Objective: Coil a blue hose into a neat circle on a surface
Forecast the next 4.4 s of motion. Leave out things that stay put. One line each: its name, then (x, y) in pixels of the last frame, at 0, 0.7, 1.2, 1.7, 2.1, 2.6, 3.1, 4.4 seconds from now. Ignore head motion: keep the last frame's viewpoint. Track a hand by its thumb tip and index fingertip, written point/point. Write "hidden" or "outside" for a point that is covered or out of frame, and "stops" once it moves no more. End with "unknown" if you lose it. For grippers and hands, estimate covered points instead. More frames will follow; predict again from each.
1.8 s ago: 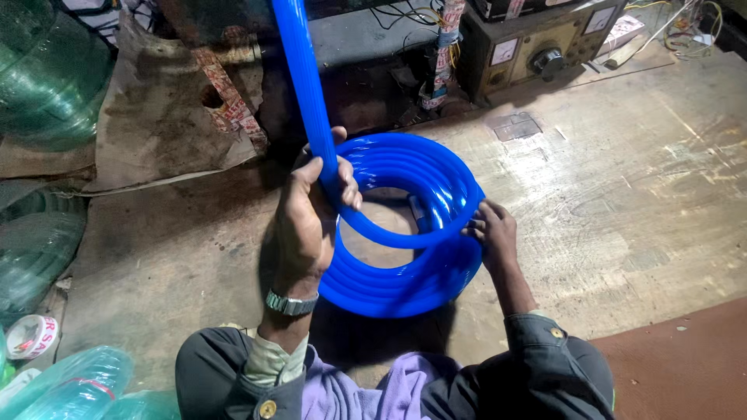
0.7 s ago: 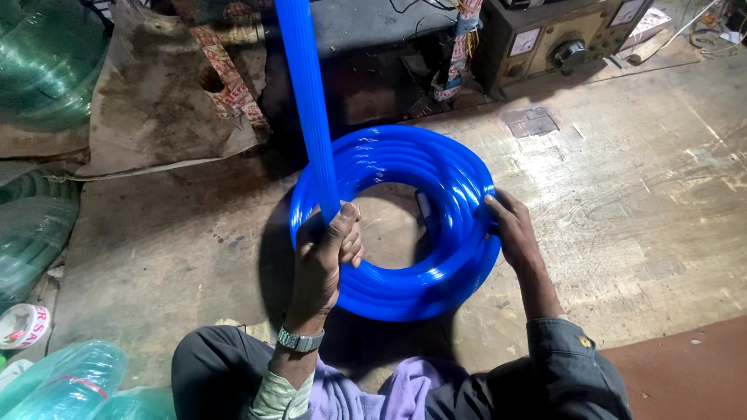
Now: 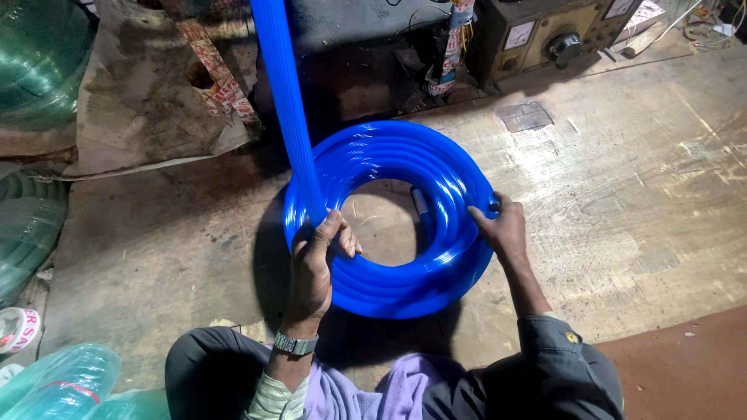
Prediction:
blue hose: (388, 166) (388, 166) (384, 166) (378, 166) (375, 168) (383, 169) (380, 171) (373, 181)
left hand: (335, 212)/(348, 234) (339, 220)/(355, 238) (330, 224)/(347, 235) (329, 231)/(347, 243) (326, 239)/(339, 240) (327, 241)/(333, 242) (335, 249)/(325, 246) (331, 259)/(305, 238)
right hand: (464, 210)/(493, 197) (478, 214)/(489, 197) (479, 215)/(491, 195) (475, 223)/(481, 206) (420, 289)/(410, 269) (434, 285)/(421, 275) (437, 299)/(429, 286) (403, 307)/(405, 292)

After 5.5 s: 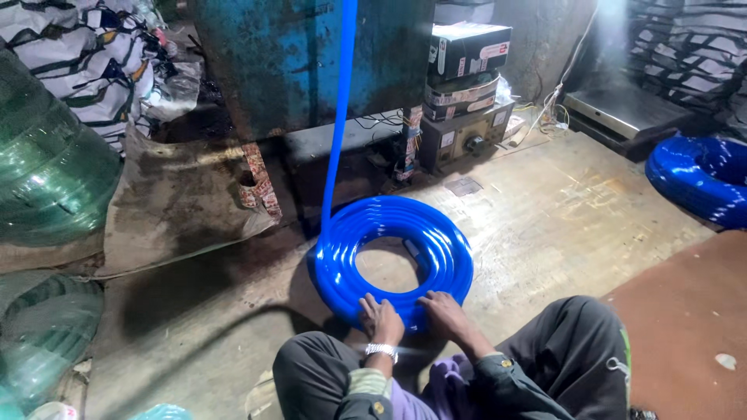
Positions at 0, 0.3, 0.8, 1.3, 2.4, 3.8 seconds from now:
blue hose: (390, 226) (382, 237) (384, 247) (385, 245) (404, 224) (389, 215)
left hand: (395, 315)/(384, 305) (379, 338)/(371, 327) (362, 368)/(357, 339) (395, 358)/(383, 331) (412, 319)/(403, 303) (347, 251)/(343, 241)
right hand: (430, 315)/(420, 307) (411, 336)/(405, 330) (401, 353)/(392, 344) (420, 339)/(414, 335) (438, 310)/(436, 305) (413, 238)/(410, 232)

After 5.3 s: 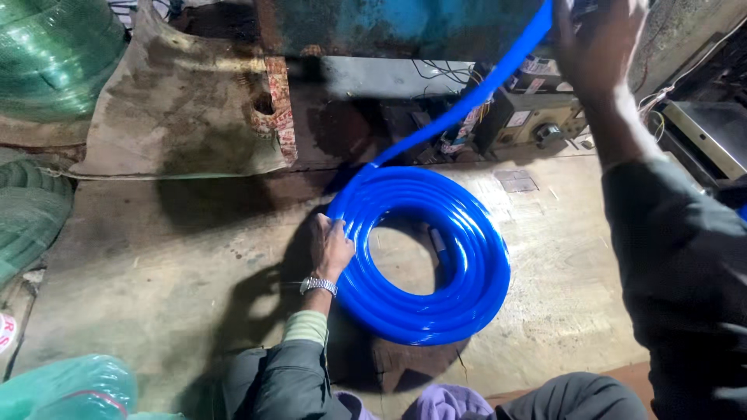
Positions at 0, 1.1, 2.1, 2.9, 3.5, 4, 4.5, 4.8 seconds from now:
left hand: (341, 241)/(344, 230) (343, 239)/(345, 225) (342, 239)/(344, 224) (342, 237)/(344, 224) (339, 235)/(344, 216) (369, 244)/(380, 240) (421, 278)/(427, 269) (403, 329)/(409, 318)
right hand: (555, 2)/(573, 4) (515, 168)/(525, 162) (525, 174)/(529, 167) (491, 205)/(498, 197) (486, 210)/(497, 201) (504, 237)/(510, 219) (482, 266)/(488, 249) (479, 272)/(483, 256)

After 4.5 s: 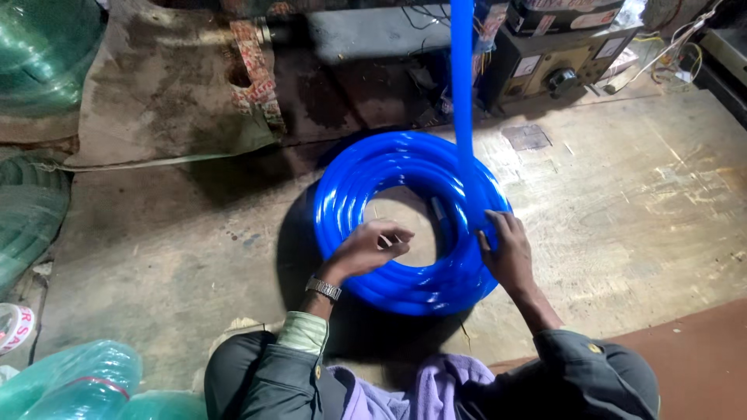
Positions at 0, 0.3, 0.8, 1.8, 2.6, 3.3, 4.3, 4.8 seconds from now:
blue hose: (407, 174) (407, 174) (410, 173) (412, 173) (412, 172) (412, 174) (421, 174) (422, 174)
left hand: (407, 247)/(414, 238) (398, 299)/(404, 287) (393, 296)/(400, 287) (421, 231)/(425, 211) (423, 260)/(434, 250) (396, 211)/(401, 216) (373, 189)/(383, 203) (379, 190)/(382, 199)
right hand: (479, 230)/(484, 212) (475, 236)/(479, 219) (472, 244)/(474, 226) (467, 250)/(477, 220) (486, 217)/(500, 212) (486, 225)/(503, 218) (484, 232)/(494, 220) (487, 231)/(497, 223)

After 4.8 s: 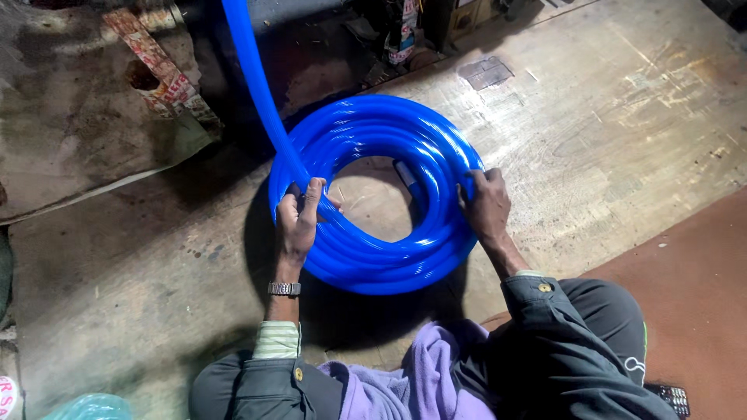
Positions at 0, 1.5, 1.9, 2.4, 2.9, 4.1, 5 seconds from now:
left hand: (321, 178)/(332, 184) (302, 182)/(298, 190) (305, 186)/(298, 188) (304, 192)/(287, 189) (308, 200)/(292, 192) (309, 209)/(293, 195) (303, 208)/(309, 188)
right hand: (458, 187)/(467, 176) (424, 261)/(419, 252) (383, 273)/(377, 257) (380, 271)/(376, 257) (380, 270)/(376, 259) (373, 267)/(368, 257) unknown

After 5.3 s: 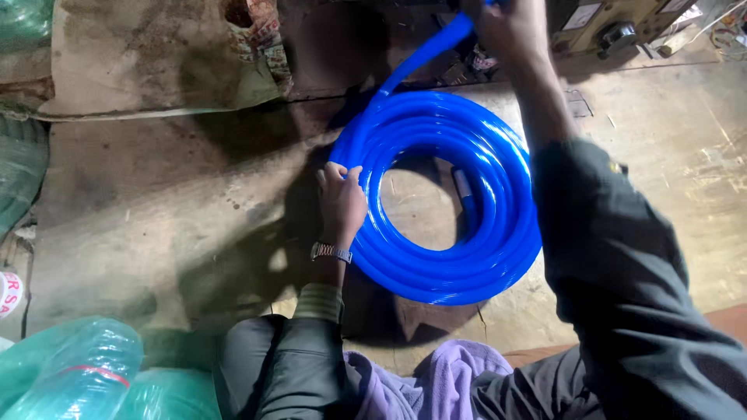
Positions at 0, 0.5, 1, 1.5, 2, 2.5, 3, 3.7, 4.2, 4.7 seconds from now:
left hand: (353, 189)/(361, 169) (349, 190)/(356, 175) (350, 191)/(359, 173) (353, 196)/(353, 175) (355, 197)/(355, 176) (354, 198)/(351, 174) (349, 191)/(349, 166) (351, 187)/(356, 167) (364, 212)/(356, 193) (360, 216)/(352, 192)

